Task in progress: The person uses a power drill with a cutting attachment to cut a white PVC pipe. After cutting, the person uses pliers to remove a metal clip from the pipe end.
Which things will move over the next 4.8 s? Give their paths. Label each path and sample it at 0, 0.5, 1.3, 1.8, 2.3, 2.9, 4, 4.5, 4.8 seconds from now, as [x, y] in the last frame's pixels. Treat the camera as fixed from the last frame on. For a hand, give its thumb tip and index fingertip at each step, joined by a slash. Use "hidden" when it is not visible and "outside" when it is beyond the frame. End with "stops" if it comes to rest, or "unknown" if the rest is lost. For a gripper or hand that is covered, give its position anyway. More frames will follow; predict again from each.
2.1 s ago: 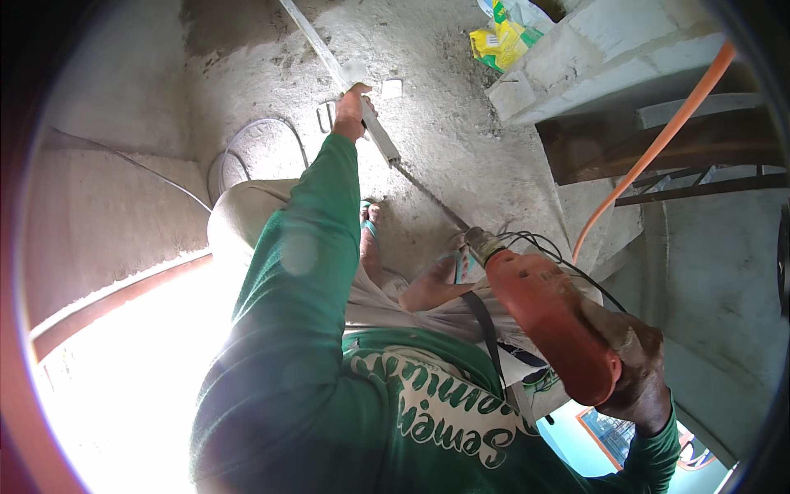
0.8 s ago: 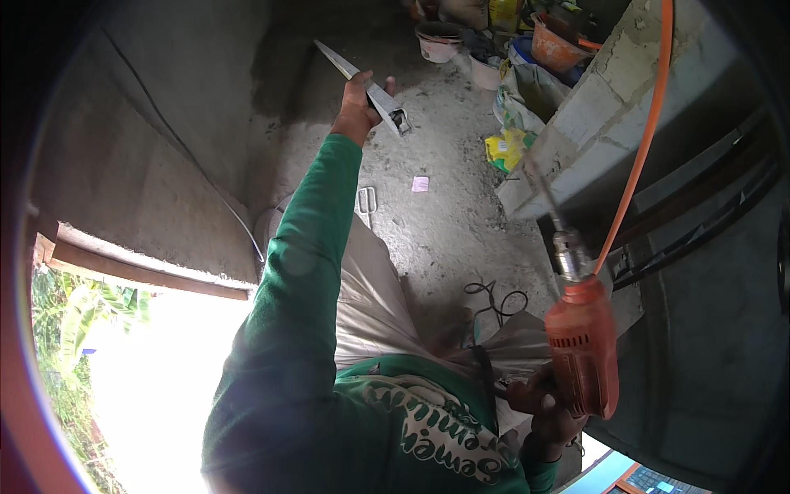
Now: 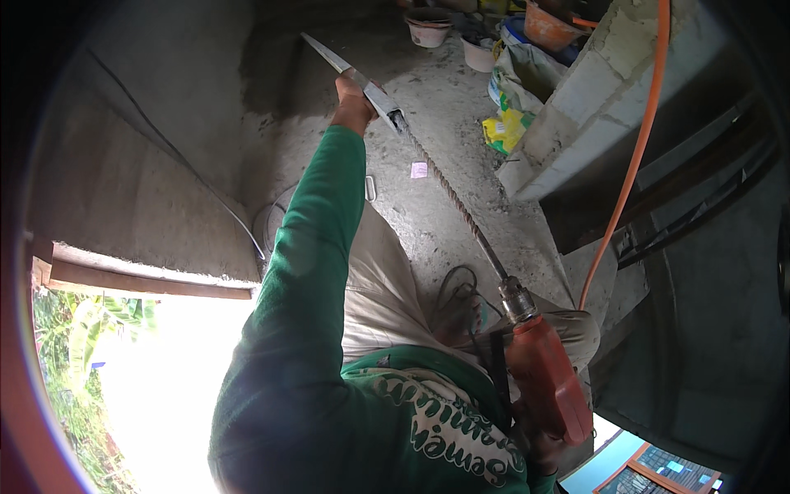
orange power drill with long bit: [541, 364] [512, 368] [549, 341] [544, 339] [542, 338] [523, 333] [492, 334] [506, 324] [507, 316]
long gray rectangular metal tube: [346, 70] [348, 75] [338, 83] [335, 87] [332, 88] [320, 91] [319, 97] [302, 102] [302, 104]
left hand: [348, 69]/[365, 81] [353, 80]/[372, 86] [342, 89]/[359, 99] [343, 87]/[351, 99] [359, 94]/[356, 101] [340, 98]/[338, 103] [345, 101]/[344, 109] [318, 107]/[318, 113] [318, 109]/[315, 116]
right hand: [517, 424]/[543, 389] [499, 422]/[546, 374] [534, 417]/[542, 378] [540, 408]/[546, 376] [531, 409]/[534, 382] [517, 421]/[512, 388] [475, 405]/[495, 346] [514, 393]/[509, 361] [518, 380]/[509, 361]

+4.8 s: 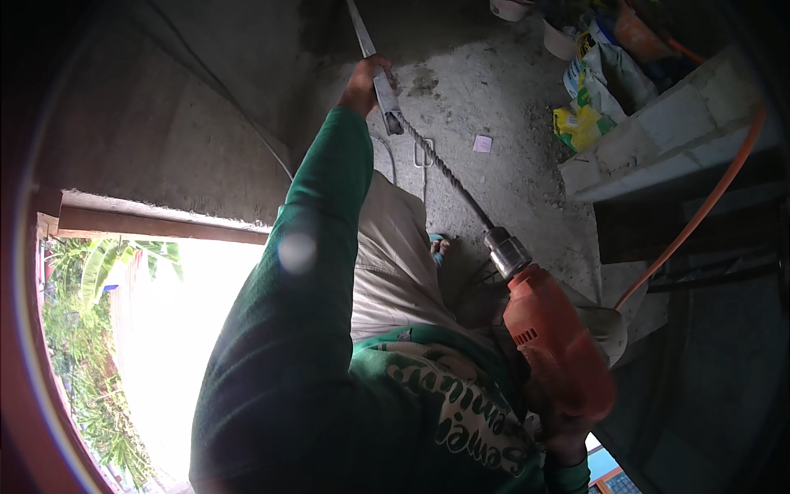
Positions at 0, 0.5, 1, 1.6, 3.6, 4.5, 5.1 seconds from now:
orange power drill with long bit: [551, 331] [542, 333] [550, 329] [570, 346] [507, 223] [520, 232] [520, 232]
long gray rectangular metal tube: [369, 52] [370, 51] [364, 53] [365, 51] [369, 41] [379, 36] [389, 48]
left hand: [387, 60]/[382, 66] [389, 59]/[385, 66] [386, 62]/[383, 68] [390, 56]/[389, 61] [379, 32]/[386, 43] [390, 38]/[394, 47] [410, 52]/[407, 57]
right hand: [543, 398]/[540, 376] [544, 392]/[553, 352] [540, 391]/[544, 363] [548, 394]/[566, 373] [476, 239]/[476, 240] [601, 357]/[592, 353] [614, 470]/[623, 460]

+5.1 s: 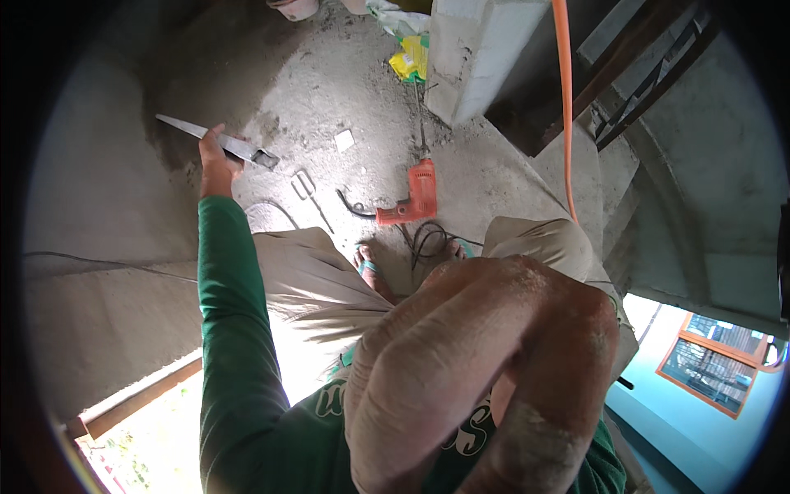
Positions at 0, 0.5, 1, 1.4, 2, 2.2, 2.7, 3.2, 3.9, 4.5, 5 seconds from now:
long gray rectangular metal tube: [207, 136] [205, 140] [181, 137] [198, 132] [206, 140] [206, 133] [194, 143] [258, 129] [241, 229] [238, 198] [238, 198]
left hand: [224, 125]/[226, 129] [216, 125]/[219, 130] [213, 113]/[222, 120] [233, 114]/[242, 117] [248, 148]/[232, 124] [234, 116]/[244, 112] [233, 114]/[239, 118] [222, 116]/[235, 117] [280, 200]/[281, 202] [303, 300]/[320, 294] [249, 338]/[261, 322]
right hand: [460, 492]/[437, 490] [370, 452]/[361, 466] [332, 196]/[323, 190] [320, 246]/[311, 237] [246, 296]/[231, 282] [244, 282]/[232, 266] [257, 280]/[251, 256] [461, 206]/[453, 183] [497, 218]/[496, 204] [545, 229]/[551, 208] [564, 242]/[574, 220]

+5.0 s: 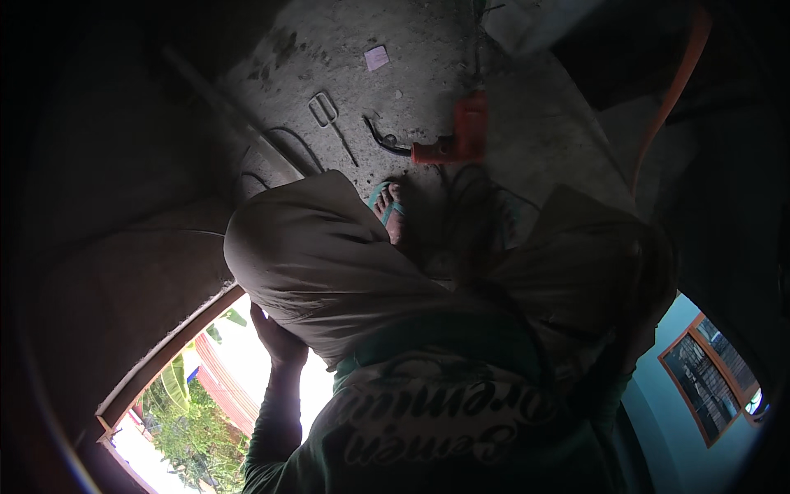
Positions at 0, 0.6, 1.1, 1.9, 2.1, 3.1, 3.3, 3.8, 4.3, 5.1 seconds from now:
long gray rectangular metal tube: [237, 121] [237, 121] [237, 121] [237, 121] [237, 121] [237, 121] [237, 121] [237, 121] [237, 121] [256, 135]
left hand: [254, 300]/[268, 277] [308, 176]/[303, 144] [398, 97]/[389, 103] [474, 59]/[444, 59] [492, 67]/[460, 64] [450, 52]/[418, 67] [403, 72]/[404, 81] [317, 135]/[313, 112] [283, 151]/[275, 126] [280, 129]/[261, 146]
right hand: [637, 250]/[653, 226] [641, 252]/[670, 233] [614, 314]/[650, 308] outside/[601, 484] outside/[576, 478] [592, 388]/[596, 373] [612, 374]/[618, 356] [671, 290]/[692, 268] [622, 232]/[654, 199] [613, 233]/[626, 211]

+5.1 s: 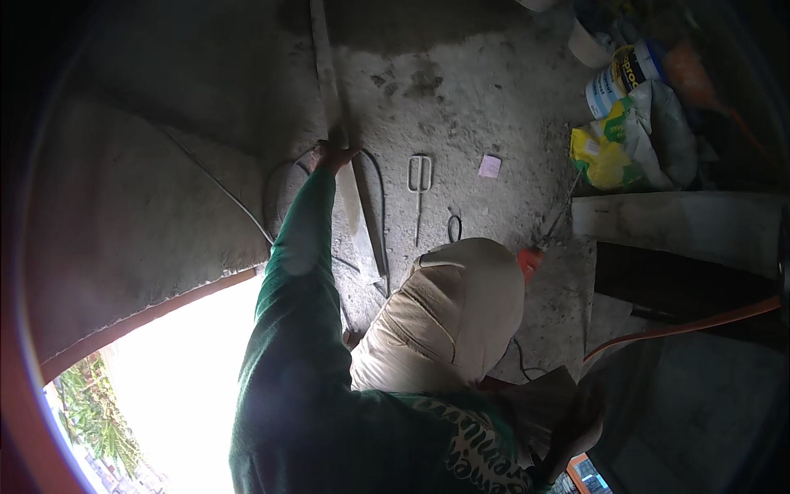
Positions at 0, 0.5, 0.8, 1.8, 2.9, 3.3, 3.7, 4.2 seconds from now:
long gray rectangular metal tube: [336, 136] [322, 139] [322, 135] [511, 73] [468, 111] [506, 70] [507, 62] [480, 50]
left hand: [357, 147]/[324, 144] [329, 134]/[333, 145] [348, 129]/[342, 145] [534, 80]/[519, 73] [498, 55]/[476, 73] [528, 82]/[515, 89] [535, 72]/[523, 81] [504, 63]/[492, 57]
right hand: [585, 398]/[598, 388] [583, 380]/[596, 364] [573, 375]/[592, 356] [561, 396]/[584, 378] unknown

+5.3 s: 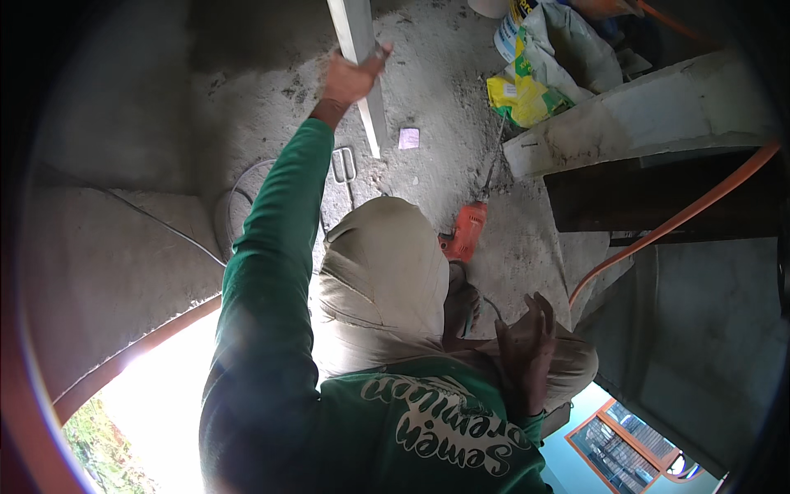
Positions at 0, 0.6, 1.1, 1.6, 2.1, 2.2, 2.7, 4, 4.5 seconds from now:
long gray rectangular metal tube: [357, 43] [524, 89] [624, 161] [632, 222] [627, 252] [624, 242] [612, 286] [625, 291] [619, 289]
left hand: [387, 45]/[380, 62] [544, 137]/[538, 124] [432, 168]/[425, 113] [403, 156]/[381, 115] [349, 170]/[342, 154] [333, 196]/[331, 178] [323, 217]/[317, 192] [324, 213]/[320, 190] [333, 209]/[330, 187]
right hand: [502, 327]/[530, 298] [644, 177]/[721, 140] [622, 152]/[648, 127] [656, 208]/[662, 196] [663, 237]/[670, 236] [658, 239]/[671, 231] [644, 301]/[669, 251] [680, 317]/[684, 309] [677, 314]/[674, 302]

